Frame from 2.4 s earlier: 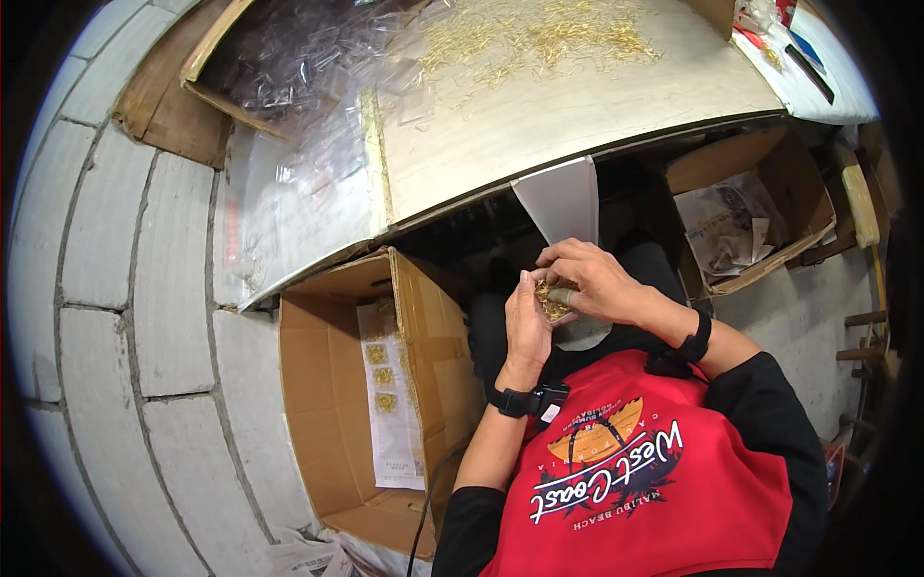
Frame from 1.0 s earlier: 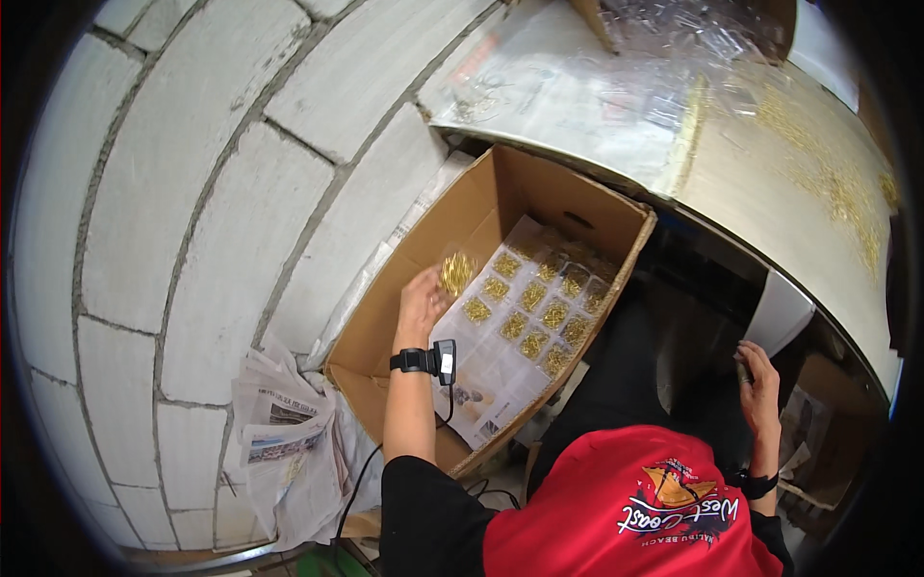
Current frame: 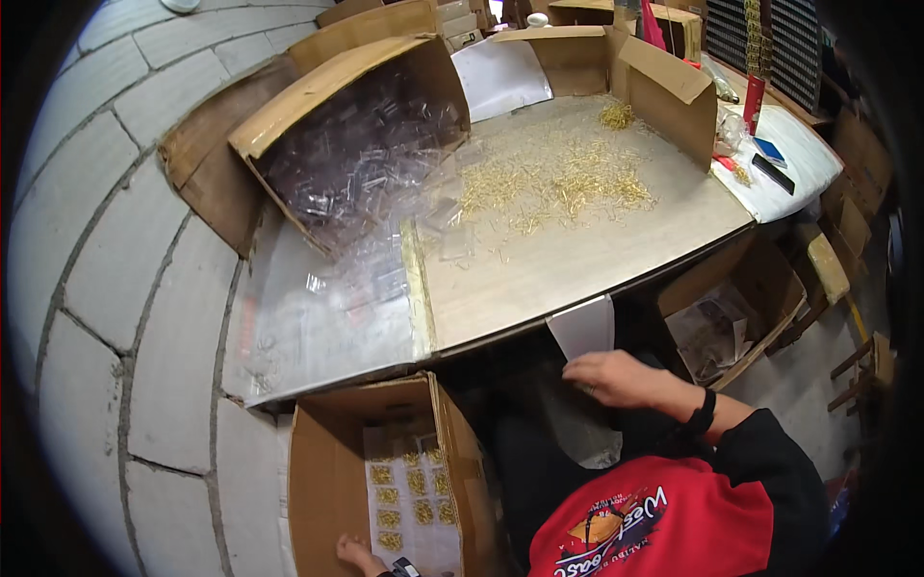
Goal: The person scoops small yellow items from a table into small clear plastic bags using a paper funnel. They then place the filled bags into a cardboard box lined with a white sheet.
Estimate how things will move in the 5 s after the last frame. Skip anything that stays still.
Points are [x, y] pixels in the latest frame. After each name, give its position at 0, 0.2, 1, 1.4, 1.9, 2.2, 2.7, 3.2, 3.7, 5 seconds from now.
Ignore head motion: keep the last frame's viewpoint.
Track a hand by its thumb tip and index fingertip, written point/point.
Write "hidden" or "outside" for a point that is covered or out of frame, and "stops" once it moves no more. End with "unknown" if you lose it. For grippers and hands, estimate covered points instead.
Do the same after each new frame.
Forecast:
small clear plastic box: [456, 245] [456, 245] [460, 249] [472, 267] [540, 388] [568, 419] [599, 401] [599, 401] [590, 414] [564, 403]
left hand: [348, 535]/[347, 531] [335, 467]/[335, 462] [458, 278]/[444, 262] [463, 292]/[442, 270] [476, 399]/[511, 381] [534, 415]/[550, 417] [577, 390]/[596, 385] [564, 392]/[588, 392] [562, 407]/[576, 404] [558, 420]/[543, 395]
right hand: [587, 385]/[568, 374] [570, 283]/[558, 273] [546, 269]/[533, 245] [554, 273]/[545, 250] [557, 258]/[547, 237] [524, 286]/[517, 262] [606, 330]/[588, 311] [625, 395]/[602, 383] [611, 406]/[592, 395] [582, 404]/[571, 382]

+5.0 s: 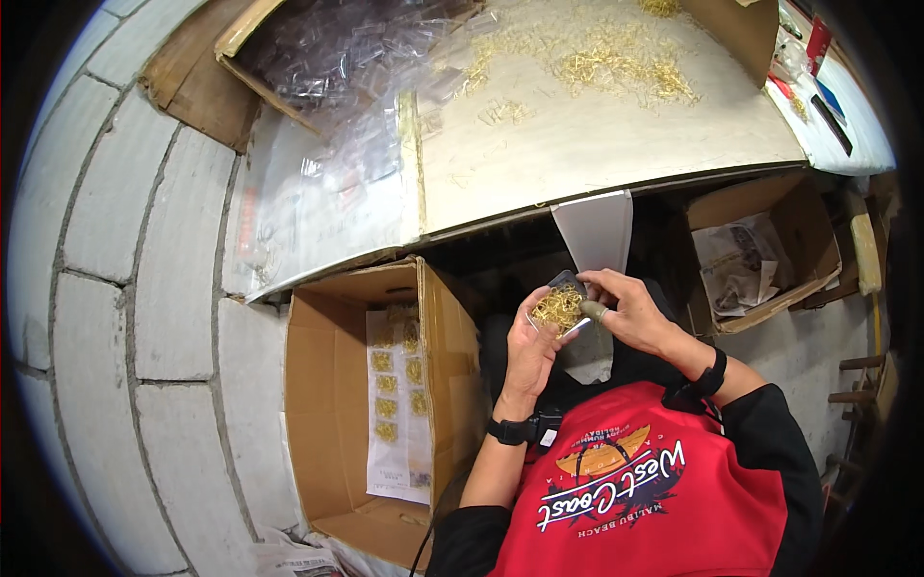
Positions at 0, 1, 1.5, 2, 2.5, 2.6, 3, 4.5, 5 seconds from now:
small clear plastic box: [560, 309] [573, 319] [601, 313] [598, 325] [587, 317] [583, 319] [568, 320] [467, 441] [472, 441]
left hand: [556, 323]/[547, 290] [549, 297]/[570, 298] [583, 283]/[600, 283] [574, 318]/[591, 303] [566, 309]/[575, 293] [553, 303]/[571, 296] [540, 297]/[560, 289] [457, 442]/[457, 439] [437, 436]/[436, 434]
right hand: [587, 309]/[579, 281] [600, 176]/[580, 152] [614, 283]/[598, 260] [633, 305]/[623, 287] [606, 307]/[595, 277] [603, 314]/[593, 280] [590, 343]/[571, 307] [601, 324]/[579, 313] [569, 283]/[550, 268]

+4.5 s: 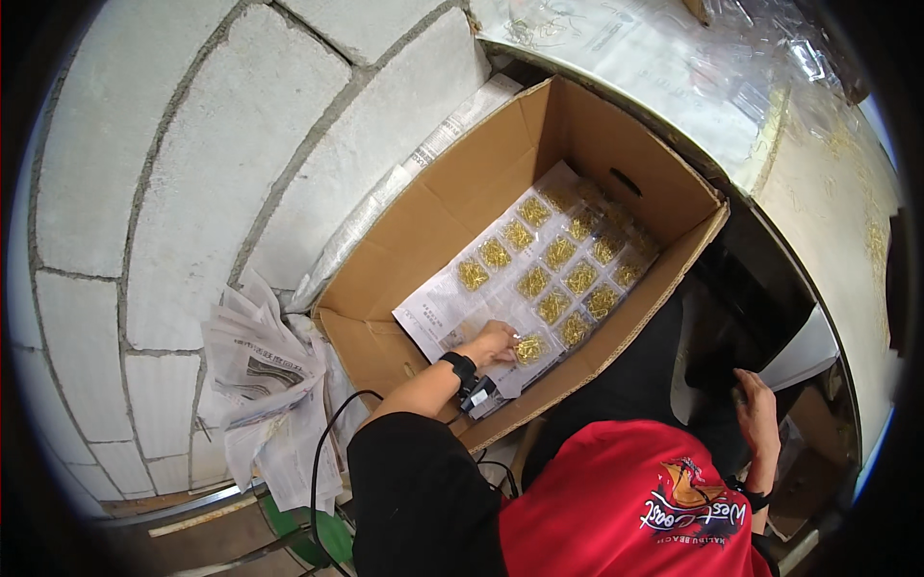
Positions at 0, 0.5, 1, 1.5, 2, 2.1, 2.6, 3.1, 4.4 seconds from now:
small clear plastic box: hidden [817, 120] [817, 120] [813, 111] [830, 127] [838, 137] [831, 144] [825, 145] [835, 154]
left hand: [516, 338]/[518, 335] [511, 318]/[507, 314] [744, 146]/[742, 145] [807, 127]/[806, 104] [829, 137]/[813, 109] [829, 141]/[814, 116] [821, 139]/[815, 130] [823, 136]/[814, 131] [827, 136]/[829, 150]
right hand: [740, 396]/[738, 371] [776, 356]/[780, 332] [862, 172]/[873, 177] [832, 251]/[837, 219] [853, 166]/[841, 163] [844, 151]/[834, 149] [835, 155]/[830, 152] [824, 155]/[818, 154] [836, 151]/[825, 153]

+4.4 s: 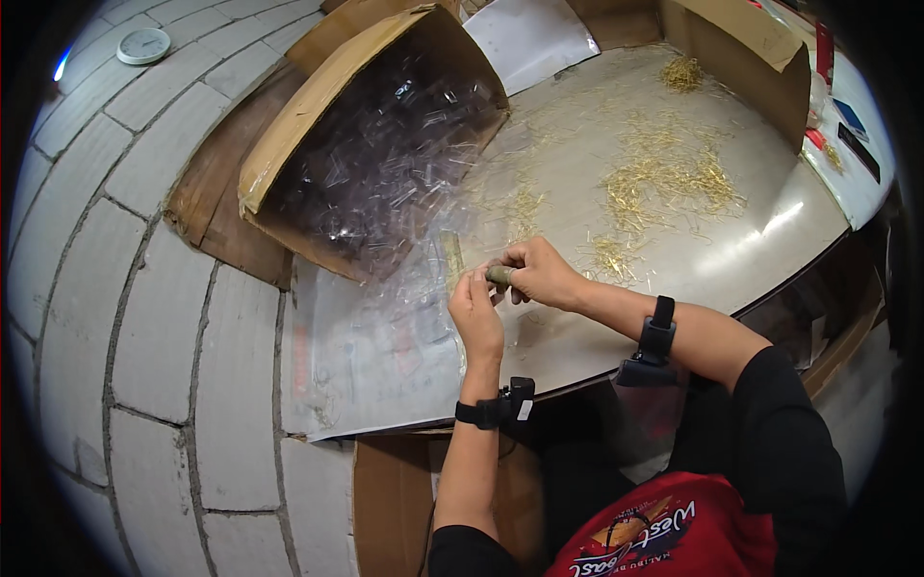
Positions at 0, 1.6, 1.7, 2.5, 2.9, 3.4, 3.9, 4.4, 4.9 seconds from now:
small clear plastic box: [488, 280] [568, 447] [576, 449] [658, 433] [654, 436] [652, 437] [663, 433] stops
pile of loose gold pins: [664, 188] [663, 199] [664, 199] [669, 209] stops
left hand: [474, 271]/[493, 267] [561, 449]/[545, 425] [569, 457]/[555, 433] [635, 419]/[651, 411] [628, 415]/[645, 412] [625, 418]/[643, 414] [638, 415]/[655, 409] [635, 421]/[653, 419] [642, 423]/[655, 416]
right hand: [489, 271]/[490, 281] [653, 266]/[648, 240] [659, 256]/[656, 230] [652, 331]/[638, 303] [580, 321]/[574, 278] [593, 325]/[577, 304] [662, 390]/[646, 375] [643, 315]/[637, 287] [637, 335]/[631, 304]

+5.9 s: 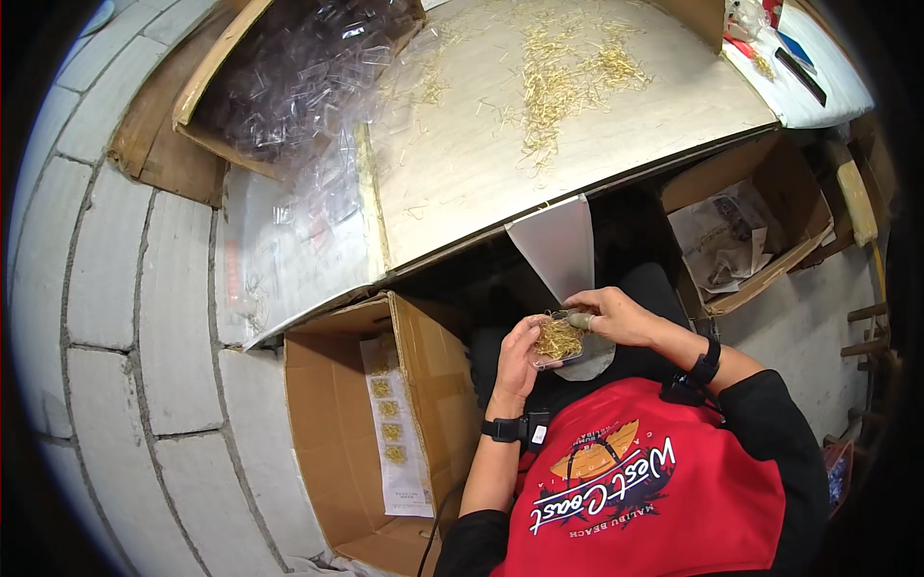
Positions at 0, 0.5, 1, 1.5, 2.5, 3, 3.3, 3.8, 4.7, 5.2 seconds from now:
left hand: [536, 326]/[549, 317] [521, 296]/[552, 298] [527, 301]/[549, 295] [522, 299]/[545, 297] [554, 320]/[555, 307] [563, 325]/[565, 311] [536, 317]/[545, 302] [532, 315]/[543, 306] [523, 314]/[536, 306] [530, 311]/[536, 295]
right hand: [574, 319]/[566, 302] [567, 328]/[540, 305] [569, 325]/[538, 297] [539, 339]/[525, 281] [552, 323]/[521, 307] [553, 306]/[541, 293] [566, 324]/[542, 313] [562, 297]/[554, 291] [556, 310]/[555, 304] [547, 292]/[531, 285]

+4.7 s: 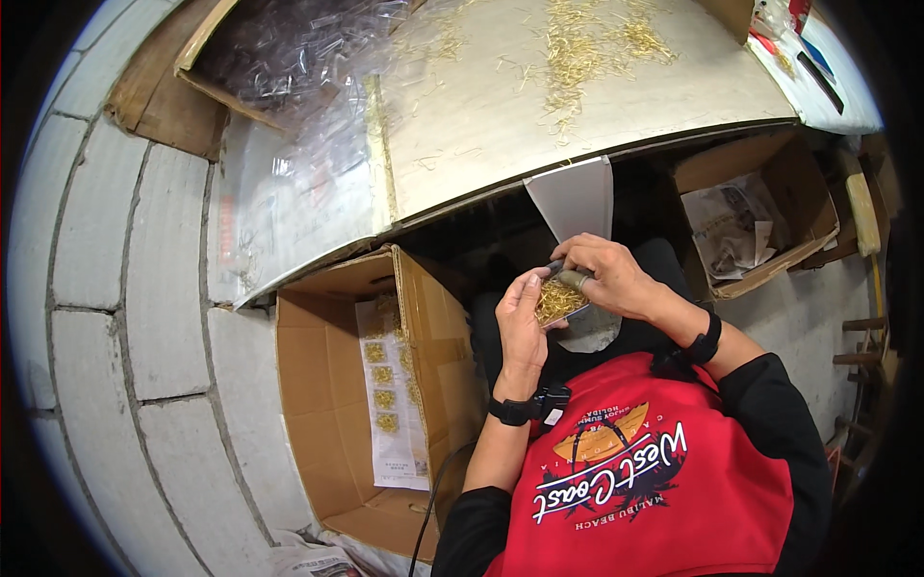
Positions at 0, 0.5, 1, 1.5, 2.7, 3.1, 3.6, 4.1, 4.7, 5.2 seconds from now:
small clear plastic box: [559, 297] [562, 291] [563, 291] [561, 292] [551, 297] [553, 293] [560, 292] [552, 293] [555, 301] [515, 315]
left hand: [535, 277]/[549, 270] [543, 273]/[550, 258] [548, 280]/[551, 267] [545, 278]/[548, 264] [518, 275]/[544, 262] [519, 276]/[538, 264] [539, 277]/[548, 264] [532, 277]/[541, 262] [548, 284]/[551, 269] [511, 310]/[510, 297]
right hand: [570, 274]/[570, 268] [562, 255]/[544, 247] [579, 259]/[574, 258] [575, 272]/[562, 256] [566, 293]/[550, 262] [575, 267]/[570, 273] [578, 300]/[566, 246] [576, 317]/[565, 304] [572, 299]/[563, 292] [570, 67]/[568, 47]

